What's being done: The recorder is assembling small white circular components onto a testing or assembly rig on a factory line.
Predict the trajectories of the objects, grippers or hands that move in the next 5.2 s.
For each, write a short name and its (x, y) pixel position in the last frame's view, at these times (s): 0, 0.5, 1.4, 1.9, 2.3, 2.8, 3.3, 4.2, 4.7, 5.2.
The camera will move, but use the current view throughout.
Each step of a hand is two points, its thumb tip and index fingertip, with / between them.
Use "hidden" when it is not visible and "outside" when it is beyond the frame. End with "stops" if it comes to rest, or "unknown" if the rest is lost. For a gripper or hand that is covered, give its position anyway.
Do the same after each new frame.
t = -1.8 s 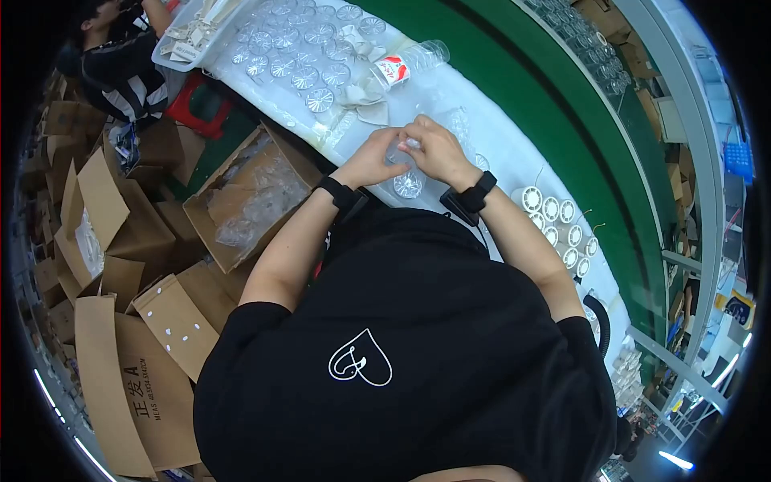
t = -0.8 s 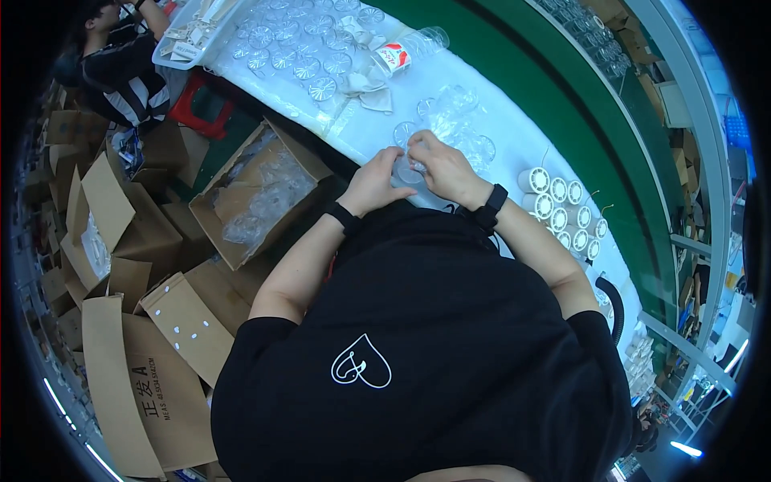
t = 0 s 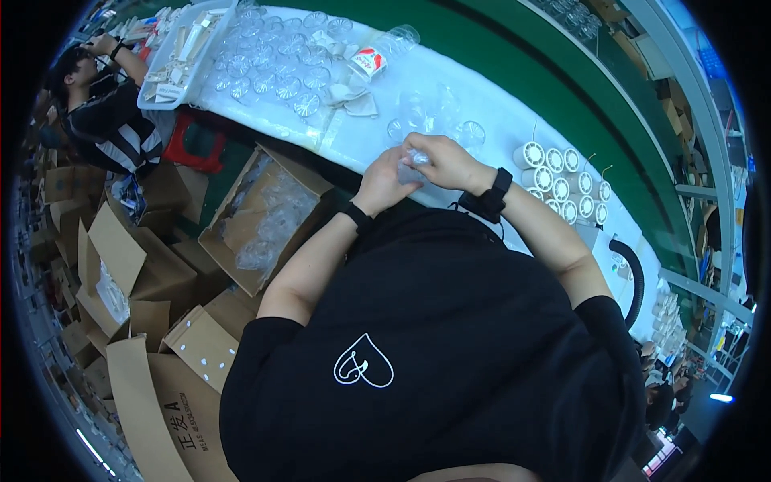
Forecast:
crumpled clear plastic wrap: (431, 127) (465, 126) (554, 310) (527, 419) (455, 450) (321, 403) hidden hidden hidden hidden
white paper liner sheet: hidden hidden (423, 443) (423, 443) (423, 443) (423, 443) (418, 439) (306, 473) (292, 455) (292, 455)
bag of clear plastic cups: hidden hidden hidden hidden hidden hidden hidden (276, 477) (345, 480) (472, 444)
left hand: (418, 190)/(406, 151) (419, 193)/(415, 158) (562, 302)/(570, 300) (532, 419)/(534, 413) (469, 457)/(457, 454) (427, 437)/(428, 433) (441, 415)/(442, 422) (320, 456)/(309, 460) outside (482, 449)/(477, 436)
right hand: (408, 160)/(409, 152) (492, 110)/(489, 114) (566, 313)/(573, 306) (522, 430)/(528, 423) (456, 446)/(453, 447) (315, 411)/(315, 407) (376, 446)/(373, 447) (283, 476)/(277, 473) (347, 469)/(343, 467) (457, 454)/(461, 453)

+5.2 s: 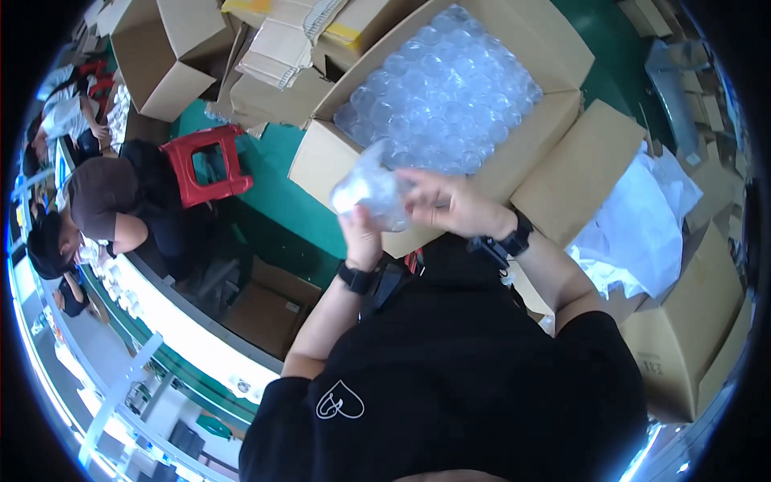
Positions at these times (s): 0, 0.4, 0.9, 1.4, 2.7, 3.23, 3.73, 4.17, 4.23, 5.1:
bag of clear plastic cups: (371, 193) (327, 271) (301, 338) (332, 417) (369, 434) (365, 433) (371, 433) (369, 436) (368, 437) (380, 440)
bag of clear plastic cups: hidden (432, 133) (491, 48) (187, 295) hidden hidden hidden hidden hidden hidden
left hand: (352, 207)/(355, 180) (310, 284)/(315, 261) (302, 347)/(295, 332) (339, 419)/(337, 419) (369, 433)/(366, 440) (369, 429)/(366, 435) (377, 430)/(368, 438) (368, 431)/(360, 437) (367, 431)/(359, 437) (383, 429)/(379, 430)
right hand: (415, 212)/(401, 188) (418, 145)/(412, 130) (489, 54)/(486, 42) (190, 279)/(179, 270) (374, 431)/(375, 430) (368, 429)/(371, 428) (364, 432)/(360, 432) (364, 437)/(362, 436) (364, 439)/(361, 438) (379, 444)/(376, 444)

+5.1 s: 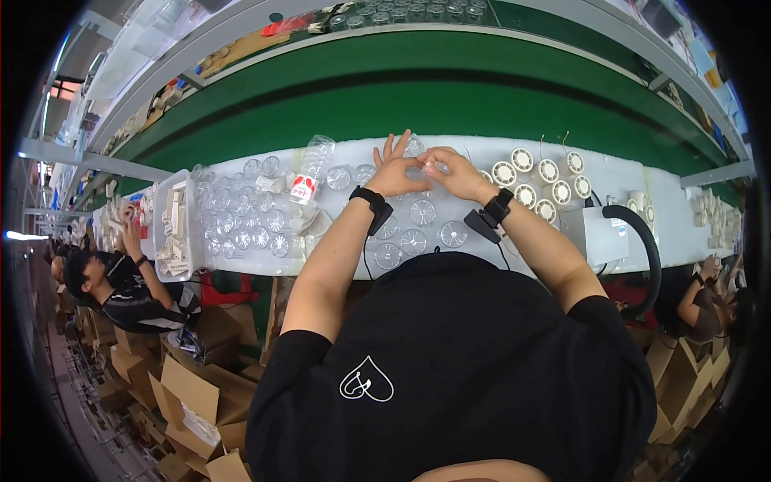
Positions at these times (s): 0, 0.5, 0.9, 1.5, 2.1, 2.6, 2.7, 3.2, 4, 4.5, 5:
bunch of empty clear plastic bags: hidden hidden (422, 154) (411, 179) (400, 154) (365, 127) (361, 135) (345, 175) (471, 153) (499, 148) (486, 145)
left hand: (428, 191)/(421, 170) (419, 165)/(407, 137) (406, 171)/(402, 140) (413, 203)/(401, 177) (379, 189)/(364, 164) (360, 188)/(330, 156) (353, 189)/(325, 158) (347, 194)/(336, 175) outside outside outside
right hand: (427, 170)/(430, 166) (410, 146)/(412, 139) (414, 123)/(421, 118) (399, 173)/(402, 167) (369, 180)/(371, 173) (343, 166)/(338, 148) (348, 179)/(343, 168) (336, 175)/(338, 173) (498, 148)/(493, 151) (523, 147)/(520, 157) (512, 155)/(509, 161)

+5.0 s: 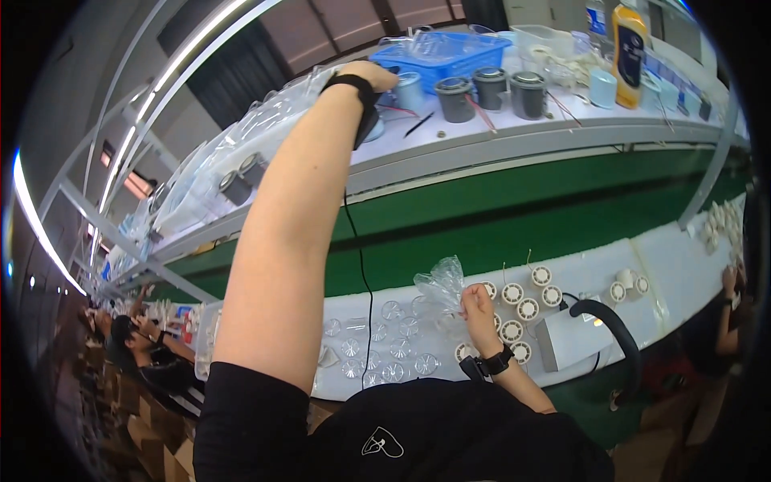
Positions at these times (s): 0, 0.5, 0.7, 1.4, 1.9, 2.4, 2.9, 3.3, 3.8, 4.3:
bunch of empty clear plastic bags: (442, 287) (438, 288) (434, 287) (428, 289) (431, 285) (444, 281) (492, 342) (558, 380) outside hidden
black smartphone: (379, 80) (371, 71) (344, 62) (311, 61) (333, 69) (366, 85) (434, 107) hidden hidden hidden
left hand: (404, 80)/(378, 77) (391, 72)/(373, 80) (364, 57)/(354, 70) (299, 38)/(330, 59) (340, 53)/(333, 68) (371, 81)/(346, 76) (501, 369)/(520, 297) (566, 361)/(577, 362) (627, 479)/(626, 481) outside
right hand: (466, 290)/(466, 296) (456, 291)/(457, 296) (453, 292)/(454, 296) (442, 298)/(443, 302) (445, 294)/(447, 299) (471, 270)/(471, 287) (509, 309)/(497, 308) (567, 398)/(587, 390) outside outside

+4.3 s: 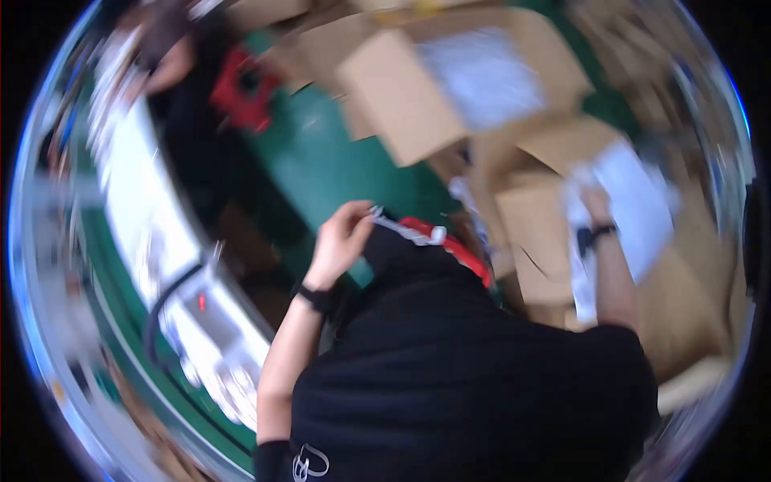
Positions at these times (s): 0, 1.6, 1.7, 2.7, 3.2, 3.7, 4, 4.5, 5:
white round component with wire: hidden (248, 380) (248, 380) (248, 380) (248, 380) (248, 380) (246, 383) (257, 358) (282, 251)
left hand: (369, 220)/(368, 208) (387, 346)/(380, 344) (393, 350)/(385, 349) (408, 374)/(408, 374) (370, 332)/(368, 329) (351, 328)/(347, 326) (263, 367)/(245, 377) (266, 350)/(249, 367) (301, 281)/(272, 293)
right hand: (547, 158)/(543, 157) (184, 114)/(203, 82) (544, 80)/(560, 60) (391, 134)/(389, 127) (421, 171)/(428, 171) (396, 239)/(405, 244) (353, 190)/(358, 196) (291, 289)/(290, 293) (273, 235)/(270, 255)

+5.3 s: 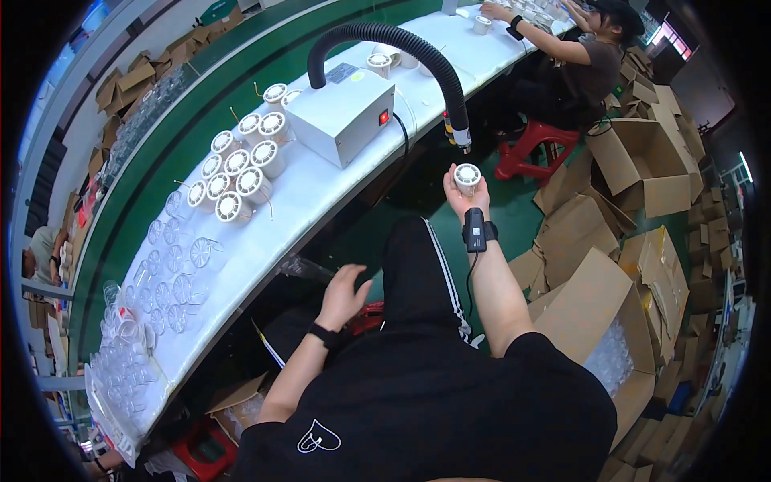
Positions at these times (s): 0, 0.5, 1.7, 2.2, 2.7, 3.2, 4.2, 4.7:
white round component with wire: (466, 178) (463, 179) (314, 314) (358, 298) (330, 260) (332, 268) (345, 296) (162, 163)
clear plastic cup: (206, 253) (206, 253) (204, 268) (467, 183) (397, 223) (358, 261) (352, 311) (166, 171)
left hand: (368, 282)/(362, 269) (348, 298)/(345, 290) (313, 317)/(311, 302) (357, 293)/(357, 284) (341, 266)/(320, 253) (338, 278)/(323, 259) (349, 306)/(321, 269) (173, 171)/(159, 152)
right hand: (481, 176)/(466, 165) (447, 183)/(460, 168) (219, 289)/(193, 255) (484, 168)/(461, 179) (417, 198)/(398, 214) (345, 241)/(346, 252) (336, 263)/(339, 287) (323, 227)/(325, 230)

